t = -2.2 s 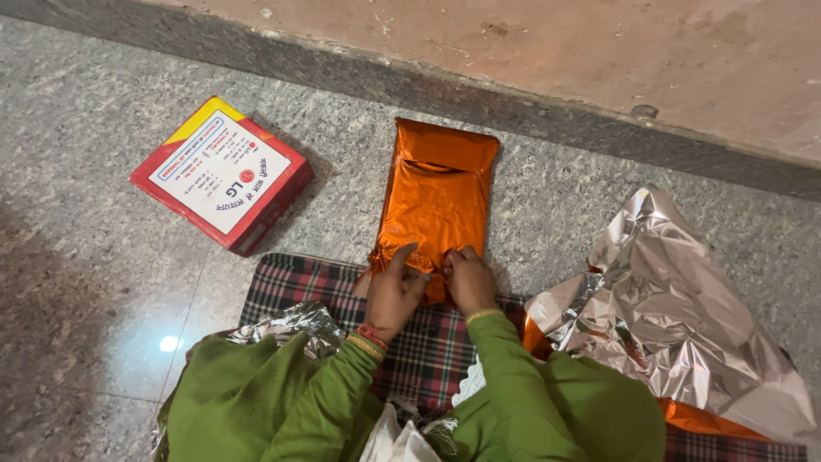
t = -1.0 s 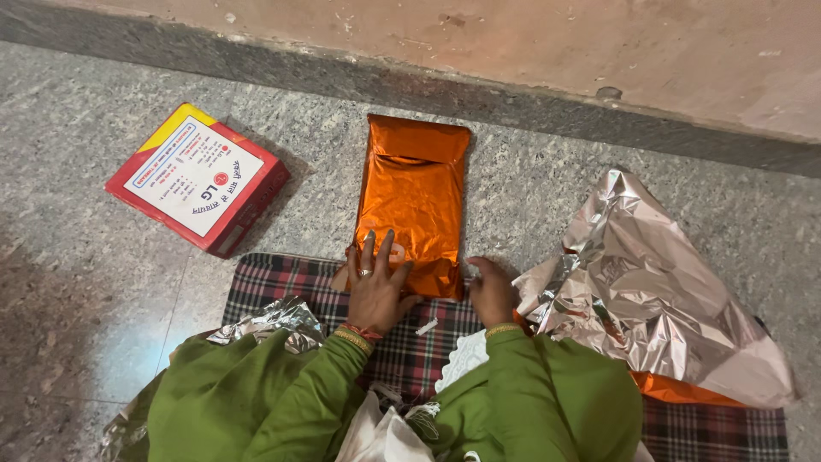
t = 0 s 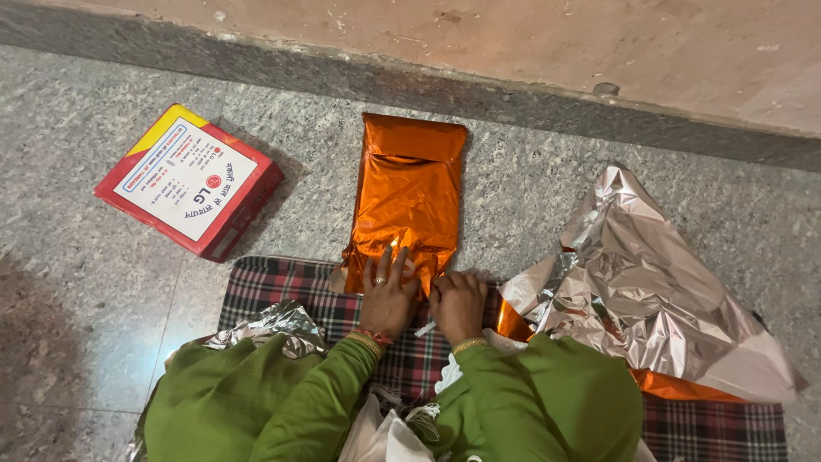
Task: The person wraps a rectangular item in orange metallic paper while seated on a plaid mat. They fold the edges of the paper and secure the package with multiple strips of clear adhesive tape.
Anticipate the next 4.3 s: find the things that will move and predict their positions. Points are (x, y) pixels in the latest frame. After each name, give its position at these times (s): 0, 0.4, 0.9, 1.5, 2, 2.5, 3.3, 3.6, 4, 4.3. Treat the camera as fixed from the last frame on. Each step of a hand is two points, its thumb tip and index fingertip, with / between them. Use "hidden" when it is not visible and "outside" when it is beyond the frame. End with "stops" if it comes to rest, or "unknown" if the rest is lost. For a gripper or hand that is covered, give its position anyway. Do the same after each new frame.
orange foil-wrapped package: (408, 203) (408, 204) (410, 193) (406, 177) stops
small roll of clear tape: (407, 269) (406, 268) hidden hidden hidden hidden (421, 224) (419, 222) stops
left hand: (412, 293)/(417, 275) (409, 293)/(413, 279) (420, 276)/(413, 253) (438, 207)/(412, 196) (428, 218)/(418, 208) (430, 208)/(421, 190) (438, 220)/(443, 213) (420, 203)/(427, 199) (422, 203)/(425, 197) (416, 195)/(426, 192)
right hand: (433, 288)/(435, 280) (451, 300)/(437, 282) (449, 261)/(445, 251) (443, 212)/(445, 209) (441, 218)/(444, 216) (444, 214)/(449, 215) stops

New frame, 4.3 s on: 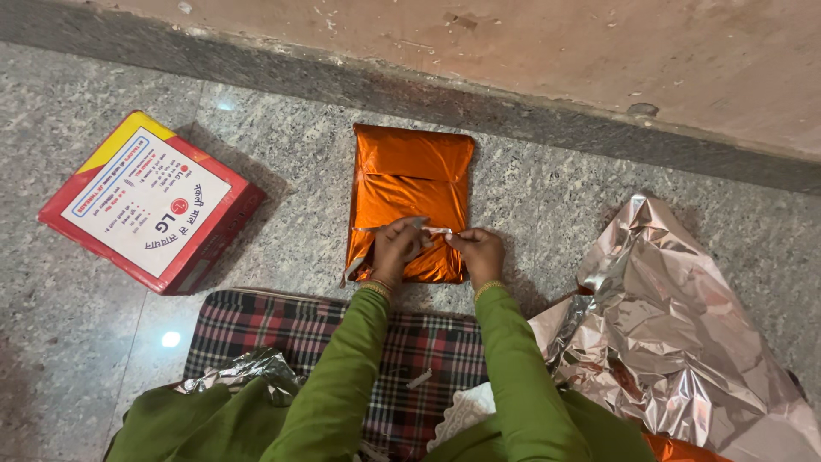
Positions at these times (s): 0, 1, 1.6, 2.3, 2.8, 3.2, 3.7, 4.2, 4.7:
left hand: (415, 224)/(427, 219) (361, 221)/(415, 206) (366, 225)/(424, 215) (368, 226)/(425, 211) (367, 227)/(424, 219) (369, 225)/(426, 217) (386, 219)/(430, 221) (425, 296)/(426, 294) (342, 278)/(338, 269)
right hand: (449, 236)/(455, 242) (454, 242)/(461, 242) (464, 224)/(463, 221) (471, 242)/(470, 236) (460, 243)/(462, 235) (455, 247)/(466, 217) (471, 223)/(471, 212) (464, 269)/(466, 259) (451, 286)/(465, 256)

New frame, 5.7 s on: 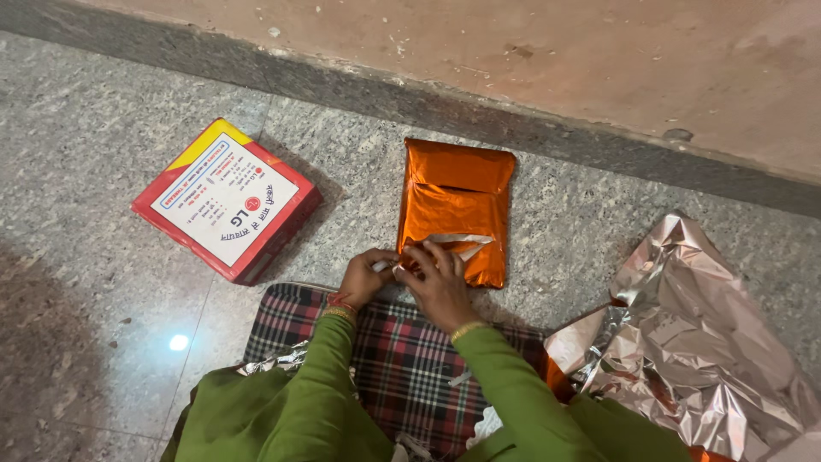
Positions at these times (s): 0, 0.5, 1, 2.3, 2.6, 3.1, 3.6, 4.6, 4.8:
orange foil-wrapped package: (455, 212) (457, 213) (455, 212) (470, 226) stops
small roll of clear tape: hidden hidden hidden (477, 347) (477, 371) (474, 375) (471, 378) (452, 345) (451, 342)
left hand: (396, 271)/(398, 258) (395, 262)/(394, 259) (401, 260)/(394, 253) (490, 347)/(501, 299) (491, 375)/(488, 316) (481, 378)/(496, 343) (481, 393)/(497, 345) (464, 359)/(459, 305) (463, 357)/(456, 303)
right hand: (406, 290)/(400, 275) (411, 277)/(418, 268) (410, 275)/(421, 251) (506, 334)/(498, 320) (506, 357)/(511, 353) (500, 352)/(502, 343) (499, 351)/(508, 323) (467, 373)/(482, 358) (476, 373)/(480, 369)

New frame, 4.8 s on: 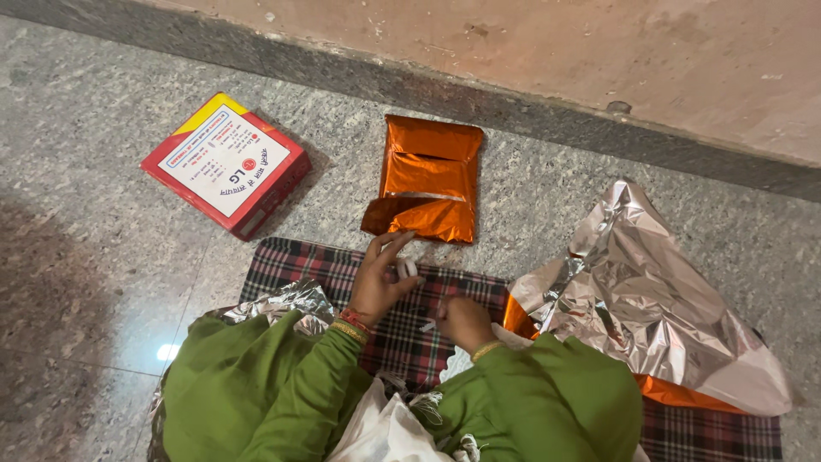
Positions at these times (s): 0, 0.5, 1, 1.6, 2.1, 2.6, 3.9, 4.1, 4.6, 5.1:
small roll of clear tape: (407, 269) (406, 283) (416, 290) (416, 290) (411, 282) (418, 281) (417, 291) (421, 291) (431, 293) (420, 288)
small silver cutting blade: (428, 326) (445, 282) (432, 282) (440, 274) (446, 267) hidden hidden hidden hidden (438, 299)
left hand: (418, 284)/(411, 234) (419, 295)/(412, 246) (426, 304)/(423, 253) (426, 304)/(424, 255) (421, 299)/(417, 241) (426, 294)/(418, 231) (423, 292)/(421, 233) (429, 301)/(430, 240) (429, 306)/(443, 262) (428, 304)/(441, 276)
right hand: (439, 320)/(443, 317) (446, 283)/(453, 275) (434, 281)/(436, 276) (435, 281)/(432, 277) (450, 271)/(452, 265) (425, 282)/(425, 270) (434, 276)/(433, 265) (445, 273)/(442, 262) (457, 264)/(444, 262) (445, 281)/(446, 276)

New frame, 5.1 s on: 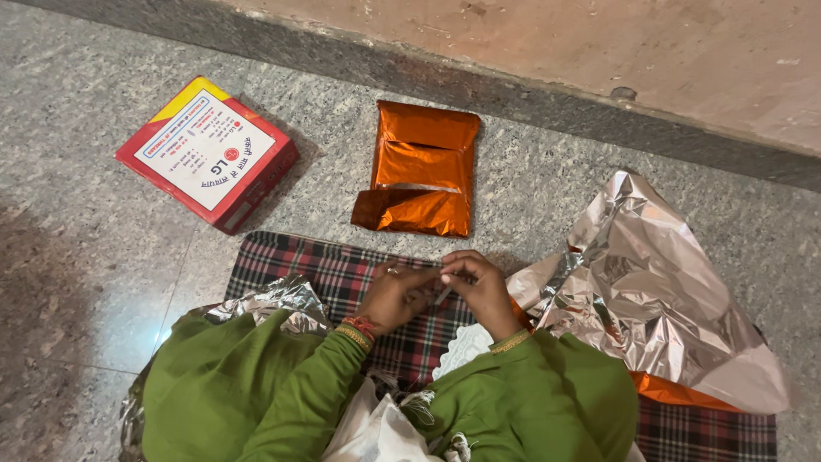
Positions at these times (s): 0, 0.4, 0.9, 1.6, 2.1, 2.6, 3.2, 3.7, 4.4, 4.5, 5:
left hand: (426, 303)/(440, 273) (433, 294)/(433, 263) (424, 277)/(426, 275) (395, 258)/(394, 242) (372, 233)/(360, 216) (375, 229)/(357, 210) (378, 213)/(373, 206) (383, 211)/(377, 221) (363, 211)/(363, 214) (364, 223)/(361, 223) (378, 223)/(372, 224)
right hand: (444, 279)/(445, 274) (450, 280)/(446, 270) (435, 286)/(436, 253) (449, 270)/(471, 227) (411, 239)/(436, 191) (384, 202)/(372, 147) (387, 203)/(368, 158) (383, 197)/(375, 160) stops

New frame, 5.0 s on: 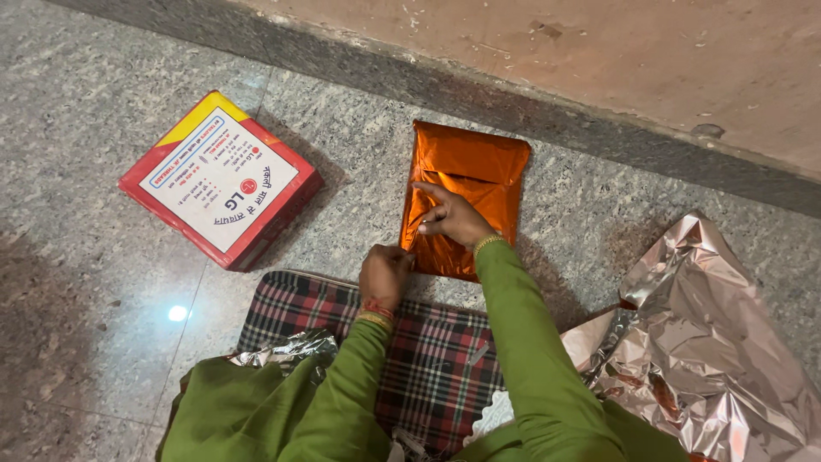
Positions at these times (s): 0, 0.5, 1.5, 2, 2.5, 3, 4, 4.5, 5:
left hand: (411, 256)/(404, 256) (408, 251)/(403, 253) (422, 240)/(398, 241) (418, 233)/(398, 242) (414, 232)/(397, 238) stops
right hand: (421, 233)/(414, 187) (421, 229)/(416, 181) (417, 226)/(422, 183) (418, 224)/(435, 171) (468, 200)/(497, 168) (462, 250)/(486, 213) (439, 215)/(429, 217) (429, 219)/(428, 212) (426, 213)/(440, 179)

